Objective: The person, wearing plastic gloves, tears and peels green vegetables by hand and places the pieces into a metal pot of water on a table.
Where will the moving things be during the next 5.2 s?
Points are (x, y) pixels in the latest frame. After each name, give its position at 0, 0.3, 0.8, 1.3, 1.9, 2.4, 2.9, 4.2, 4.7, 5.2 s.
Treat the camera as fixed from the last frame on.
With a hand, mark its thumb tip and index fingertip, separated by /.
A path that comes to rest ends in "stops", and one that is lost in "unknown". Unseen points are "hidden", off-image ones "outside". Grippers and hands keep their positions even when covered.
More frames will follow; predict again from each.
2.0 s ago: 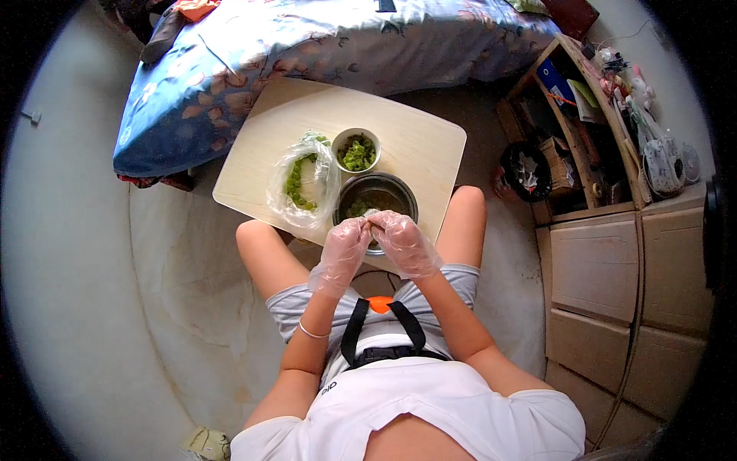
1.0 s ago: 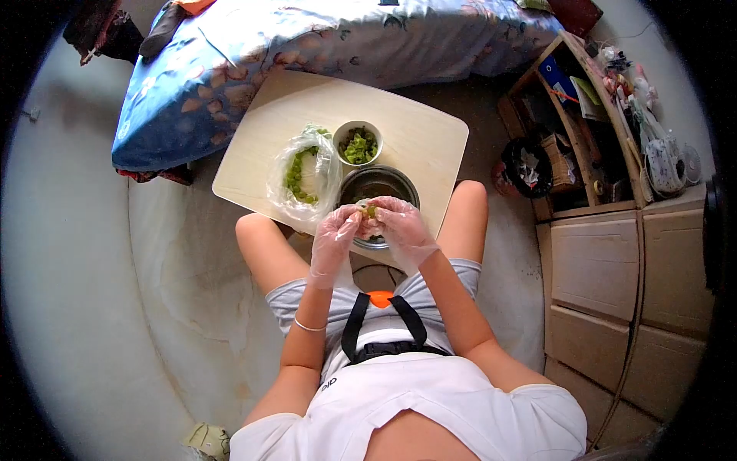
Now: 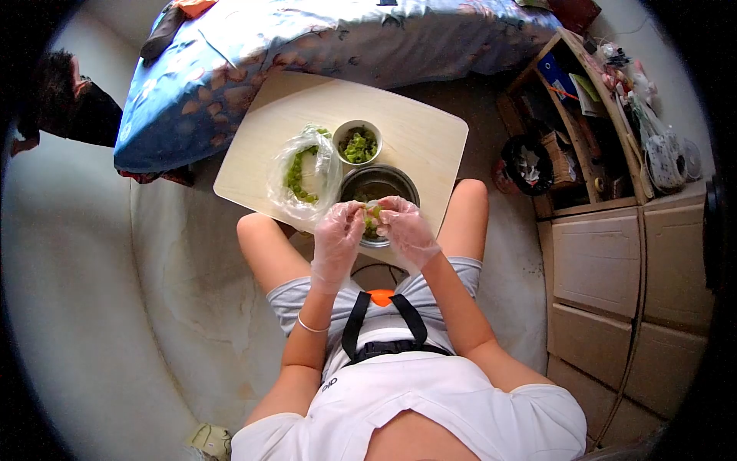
left hand: (357, 214)/(361, 208) (367, 219)/(365, 213) (371, 222)/(368, 218) (364, 217)/(365, 215) (361, 214)/(366, 212) (362, 215)/(364, 214) (353, 214)/(355, 212) (372, 226)/(369, 223) (367, 224)/(363, 220) (371, 227)/(368, 225)
right hand: (383, 211)/(377, 202) (379, 217)/(376, 208) (380, 223)/(375, 213) (384, 218)/(375, 208) (389, 209)/(379, 203) (392, 211)/(382, 205) (394, 216)/(381, 209) (381, 223)/(375, 216) (377, 226)/(374, 216) (379, 227)/(376, 222)

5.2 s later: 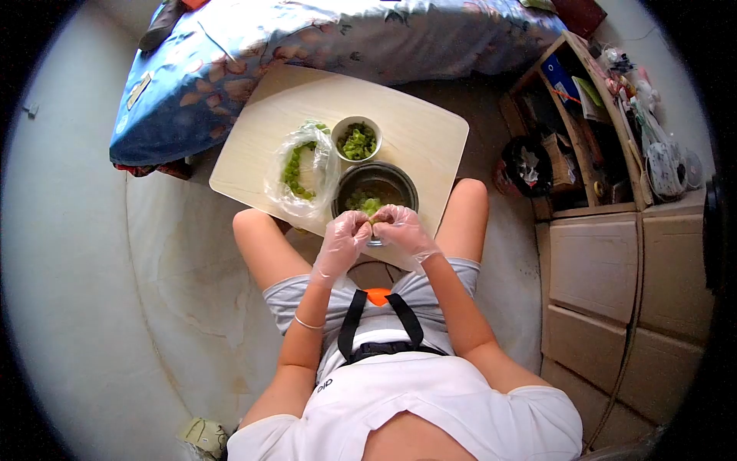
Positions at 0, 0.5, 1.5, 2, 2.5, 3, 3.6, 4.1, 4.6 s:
small green grape: (372, 221) (372, 221) (387, 222) (384, 216) (379, 219) (374, 222) hidden hidden (373, 227)
left hand: (369, 226)/(366, 224) (366, 220)/(369, 219) (350, 133)/(346, 131) (354, 179)/(357, 173) (367, 226)/(366, 216) (376, 227)/(373, 218) (375, 224)/(372, 217) (373, 224)/(374, 219) (367, 225)/(374, 222)
right hand: (377, 227)/(374, 221) (378, 223)/(376, 218) (390, 229)/(381, 213) (391, 216)/(381, 206) (374, 222)/(370, 214) (378, 222)/(375, 218) stops

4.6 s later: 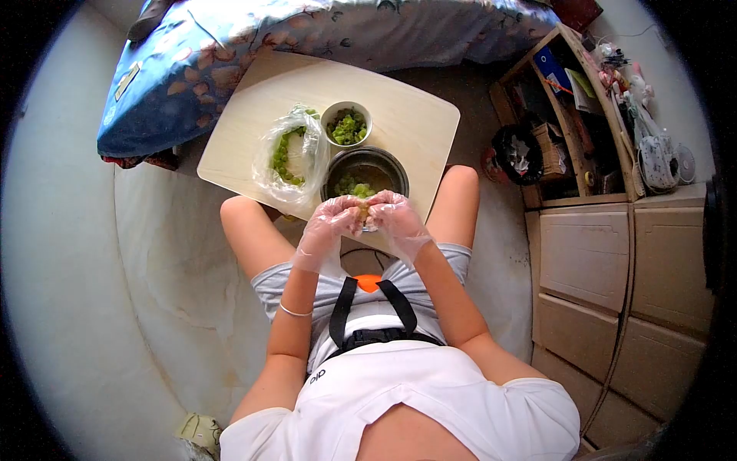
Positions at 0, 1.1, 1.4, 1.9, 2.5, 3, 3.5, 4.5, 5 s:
left hand: (358, 209)/(365, 205) (354, 204)/(359, 204) (356, 205)/(360, 204) (360, 211)/(364, 210) (349, 201)/(356, 199) (338, 203)/(340, 195) (340, 210)/(339, 204) (360, 212)/(356, 212) (354, 236)/(355, 229)
right hand: (372, 208)/(371, 202) (368, 207)/(362, 191) (365, 210)/(353, 198) (371, 208)/(366, 203) (383, 202)/(376, 198) (395, 172)/(388, 168) (354, 119)/(349, 113) (387, 142)/(384, 140) (358, 132)/(355, 126)

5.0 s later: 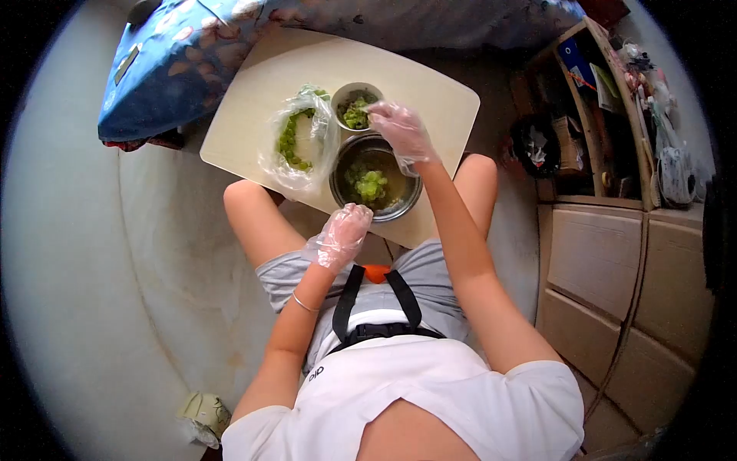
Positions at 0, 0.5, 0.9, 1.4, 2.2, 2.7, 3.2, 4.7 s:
round metal pot: (375, 177) (375, 177) (392, 189) (415, 199) (407, 203) stops
left hand: (364, 227)/(364, 220) (352, 202)/(346, 211) (364, 216)/(368, 220) (372, 232)/(375, 239) (359, 230)/(361, 232) (366, 227)/(366, 233) (362, 229)/(368, 232) (357, 229)/(362, 231)
right hand: (371, 119)/(368, 112) (424, 176)/(419, 174) (441, 179)/(435, 176) (496, 187)/(492, 180) (416, 247)/(409, 228) (386, 220)/(382, 213) (372, 207)/(372, 202) (417, 204)/(412, 199)

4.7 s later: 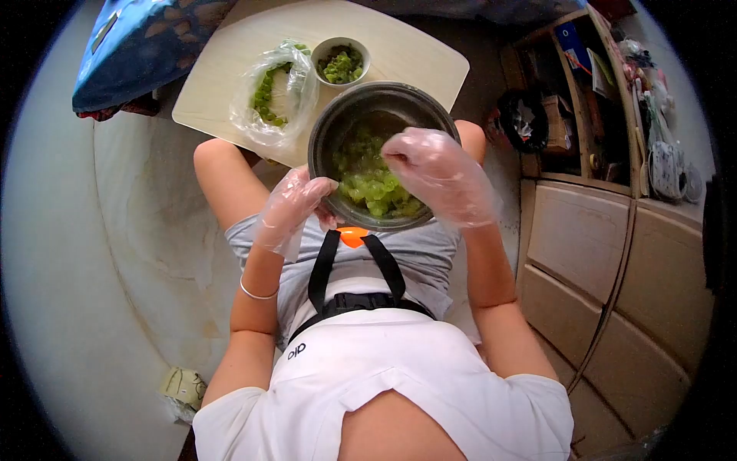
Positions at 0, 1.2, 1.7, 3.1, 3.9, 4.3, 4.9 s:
round metal pot: (385, 157) (379, 160) (375, 152) (360, 144) (359, 135) stops
left hand: (334, 182)/(339, 186) (338, 184)/(348, 180) (329, 181)/(338, 180) (330, 165)/(337, 168) (304, 163)/(304, 156) (299, 167)/(304, 157) (306, 163)/(313, 154)
right hand: (402, 155)/(396, 150) (356, 168)/(357, 165) (374, 151)/(370, 145) (373, 137)/(374, 135) (352, 54)/(350, 50) (344, 55)/(342, 54) (347, 60)/(343, 58)

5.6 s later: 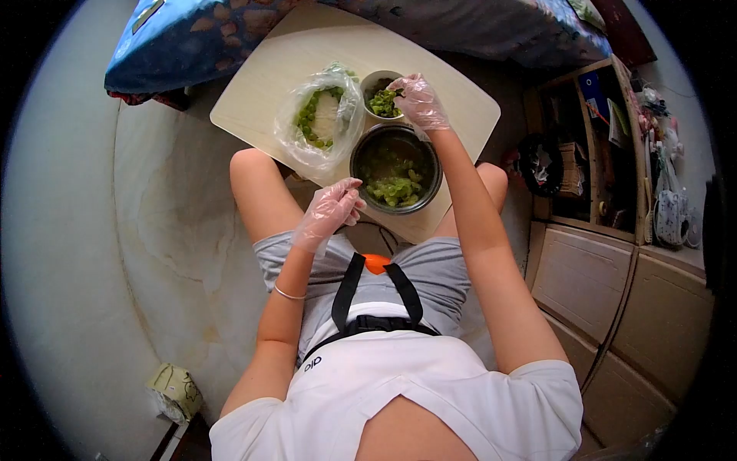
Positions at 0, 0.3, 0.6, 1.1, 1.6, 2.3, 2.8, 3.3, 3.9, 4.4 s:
small green grape: hidden hidden hidden hidden hidden (380, 170) (411, 190) stops
left hand: (356, 192)/(361, 185) (356, 192)/(362, 186) (358, 194)/(364, 186) (339, 180)/(346, 171) (316, 138)/(315, 138) (373, 165)/(383, 161) (408, 198)/(408, 185) (401, 195)/(402, 184) (407, 199)/(399, 197) (396, 194)/(396, 185)
right hand: (401, 99)/(392, 89) (393, 94)/(393, 88) (398, 89)/(389, 95) (413, 109)/(409, 108) (418, 188)/(412, 182) (420, 179)/(412, 171) (410, 202)/(417, 186) (408, 197)/(413, 177) (407, 200)/(408, 187) (404, 199)/(403, 182)

